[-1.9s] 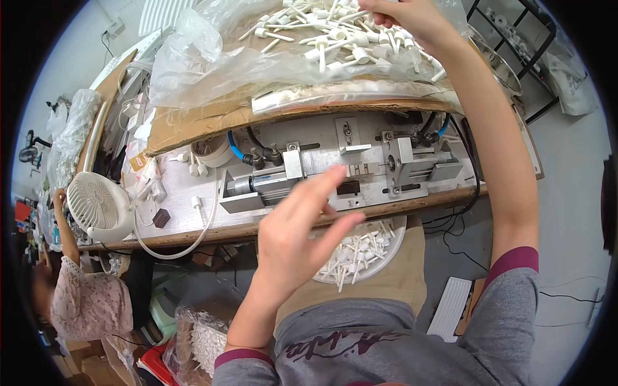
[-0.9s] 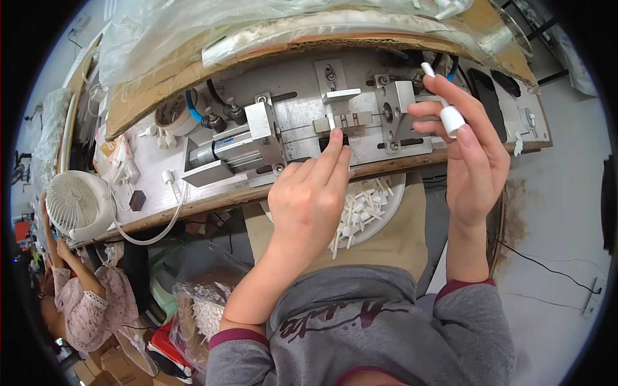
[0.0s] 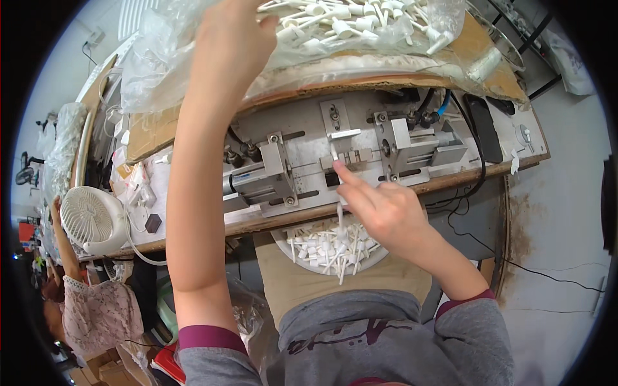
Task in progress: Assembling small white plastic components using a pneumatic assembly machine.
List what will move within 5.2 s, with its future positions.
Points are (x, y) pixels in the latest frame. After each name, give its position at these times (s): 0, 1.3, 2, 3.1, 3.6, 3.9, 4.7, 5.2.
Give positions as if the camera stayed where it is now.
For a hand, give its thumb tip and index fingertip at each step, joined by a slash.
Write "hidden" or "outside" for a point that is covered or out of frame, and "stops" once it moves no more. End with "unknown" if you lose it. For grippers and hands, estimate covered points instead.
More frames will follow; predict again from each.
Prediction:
white plastic applicator wand: hidden (305, 168) (331, 171) hidden hidden hidden hidden hidden
white plastic applicator wand: hidden hidden hidden (328, 133) (339, 179) (335, 158) hidden hidden
white plastic applicator wand: hidden hidden hidden (342, 138) (389, 161) (400, 171) (343, 180) (334, 162)
white plastic applicator wand: hidden hidden hidden (361, 123) (393, 152) (404, 160) (395, 168) (397, 189)
white plastic applicator wand: hidden hidden hidden (373, 118) (423, 158) (433, 166) (422, 169) (425, 179)
left hand: (289, 17)/outside (308, 208)/(293, 150) (336, 207)/(335, 187) (363, 190)/(354, 157) (342, 214)/(343, 194) (338, 204)/(343, 186) (349, 216)/(349, 194) (346, 210)/(347, 186)
right hand: (359, 205)/(355, 196) (352, 210)/(352, 199) (344, 11)/outside (361, 126)/(338, 137) (400, 171)/(385, 152) (410, 174)/(396, 174) (393, 176)/(381, 173) (394, 187)/(384, 188)

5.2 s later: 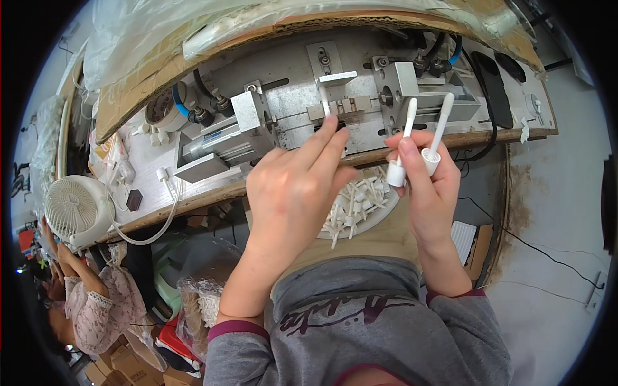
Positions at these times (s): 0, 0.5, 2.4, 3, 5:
white plastic applicator wand: (404, 145) (328, 114) hidden hidden hidden
white plastic applicator wand: (437, 135) (425, 129) (379, 207) (375, 192) hidden
left hand: (342, 167)/(342, 139) (341, 169)/(337, 147) (370, 245)/(376, 232) (366, 234)/(373, 220) (291, 121)/(282, 90)
right hand: (401, 142)/(388, 143) (427, 130)/(404, 164) unknown

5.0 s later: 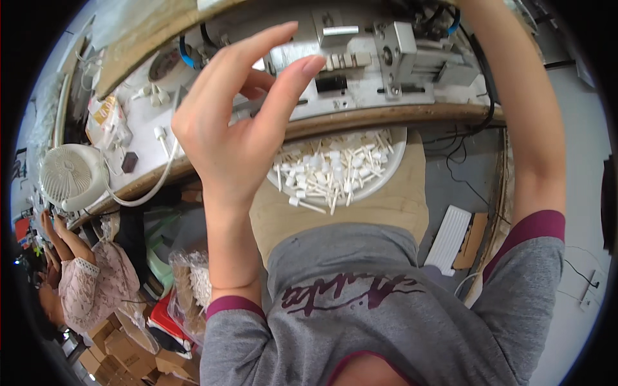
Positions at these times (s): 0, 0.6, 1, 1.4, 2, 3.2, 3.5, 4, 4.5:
white plastic applicator wand: hidden (349, 55) (334, 114) (316, 101) (331, 54) hidden hidden hidden hidden
white plastic applicator wand: hidden hidden hidden (366, 97) (401, 111) (335, 61) (328, 58) (325, 63) hidden
white plastic applicator wand: hidden hidden hidden hidden (411, 101) (415, 138) (401, 141) (400, 134) (334, 69)
white plastic applicator wand: hidden hidden hidden hidden (419, 120) (415, 166) (412, 127) (413, 120) hidden
white plastic applicator wand: hidden (387, 70) (361, 151) (417, 127) (437, 133) (446, 143) (436, 129) (434, 117) (444, 108)
left hand: (293, 61)/(287, 34) (344, 109)/(326, 57) (348, 122)/(339, 96) (334, 139)/(323, 103) (344, 108)/(337, 94) (346, 112)/(343, 99) (340, 112)/(340, 91) (357, 124)/(356, 99) (350, 124)/(346, 108)

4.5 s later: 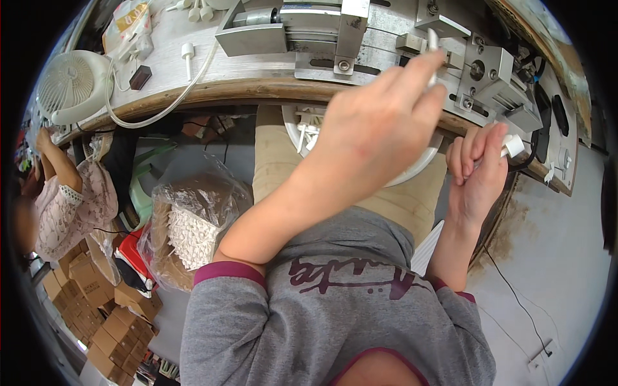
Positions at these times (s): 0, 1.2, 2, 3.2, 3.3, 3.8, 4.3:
white plastic applicator wand: hidden (453, 98) (439, 54) hidden hidden hidden hidden
white plastic applicator wand: (510, 147) (487, 130) (469, 131) (415, 45) hidden hidden hidden
white plastic applicator wand: hidden hidden hidden hidden hidden (422, 67) (419, 42)
white plastic applicator wand: hidden hidden hidden hidden hidden (519, 116) (500, 107)
left hand: (425, 120)/(428, 102) (419, 128)/(442, 107) (452, 173)/(483, 110) (410, 106)/(417, 79) (426, 106)/(431, 63) (411, 107)/(428, 82) (415, 105)/(424, 81)
right hand: (507, 126)/(476, 151) (501, 107)/(453, 103) (490, 104)/(502, 58) unknown

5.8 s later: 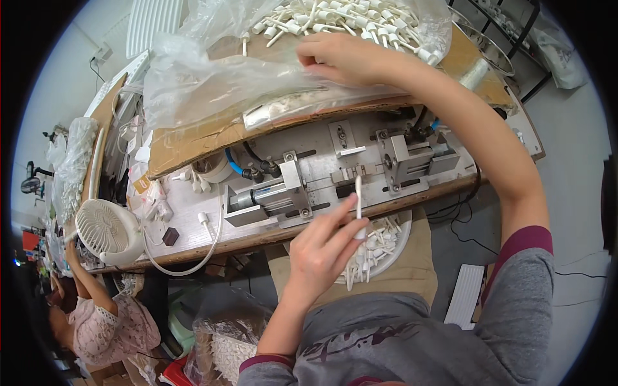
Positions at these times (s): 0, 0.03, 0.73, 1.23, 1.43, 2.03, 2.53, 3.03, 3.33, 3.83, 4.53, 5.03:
white plastic applicator wand: (359, 205) (357, 204) (342, 169) (341, 168) (348, 192) hidden hidden hidden hidden hidden hidden hidden
white plastic applicator wand: hidden hidden (327, 63) (329, 62) (346, 59) (346, 179) (345, 177) hidden hidden hidden hidden hidden
white plastic applicator wand: hidden hidden hidden hidden hidden (388, 149) (385, 181) (343, 176) (340, 173) hidden hidden hidden
white plastic applicator wand: hidden hidden (351, 63) (351, 59) (376, 64) (407, 170) (413, 205) (403, 187) (406, 183) (350, 178) (350, 187) hidden
white plastic applicator wand: hidden hidden hidden hidden hidden hidden hidden hidden hidden hidden (291, 132) (342, 171)
left hand: (358, 237)/(359, 219) (357, 235)/(358, 216) (353, 212)/(350, 196) (352, 213)/(349, 197) (355, 218)/(355, 192) (351, 217)/(351, 200) (368, 220)/(365, 196) (350, 215)/(352, 199) (350, 211)/(351, 195) (304, 56)/(299, 50) (309, 145)/(304, 124) (353, 212)/(353, 196)
right hand: (302, 70)/(304, 62) (312, 73)/(313, 65) (332, 77)/(344, 56) (343, 72)/(349, 54) (364, 81)/(365, 60) (388, 180)/(392, 161) (391, 214)/(394, 191) (404, 207)/(399, 167) (398, 207)/(400, 178) (369, 212)/(364, 199) (352, 163)/(363, 147) (343, 63)/(340, 60)

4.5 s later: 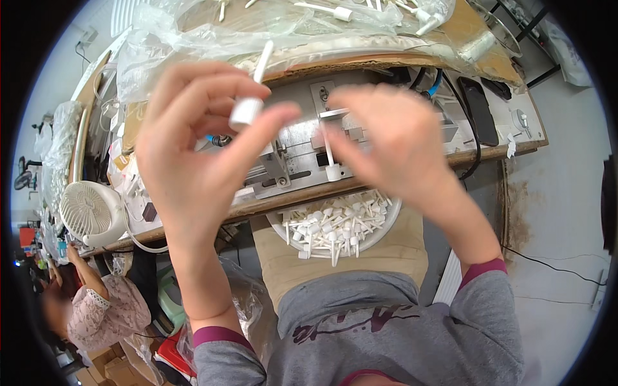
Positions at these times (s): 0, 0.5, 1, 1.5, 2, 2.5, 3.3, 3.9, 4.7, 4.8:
clear plastic bag of white applicators: (285, 24) (285, 24) (285, 24) (285, 24) outside outside outside outside outside outside
white plastic applicator wand: (253, 89) (325, 136) (326, 135) hidden hidden hidden hidden hidden hidden hidden
white plastic applicator wand: hidden hidden (353, 130) (327, 136) (323, 179) hidden hidden hidden hidden hidden
left hand: (275, 104)/(268, 80) (337, 182)/(336, 165) (338, 186)/(337, 167) (246, 161)/(236, 137) (203, 5)/(187, 10) unknown
right hand: (333, 126)/(346, 108) (327, 18)/(325, 15) (366, 164)/(365, 139) (350, 183)/(350, 175) (328, 207)/(330, 185) outside outside outside unknown

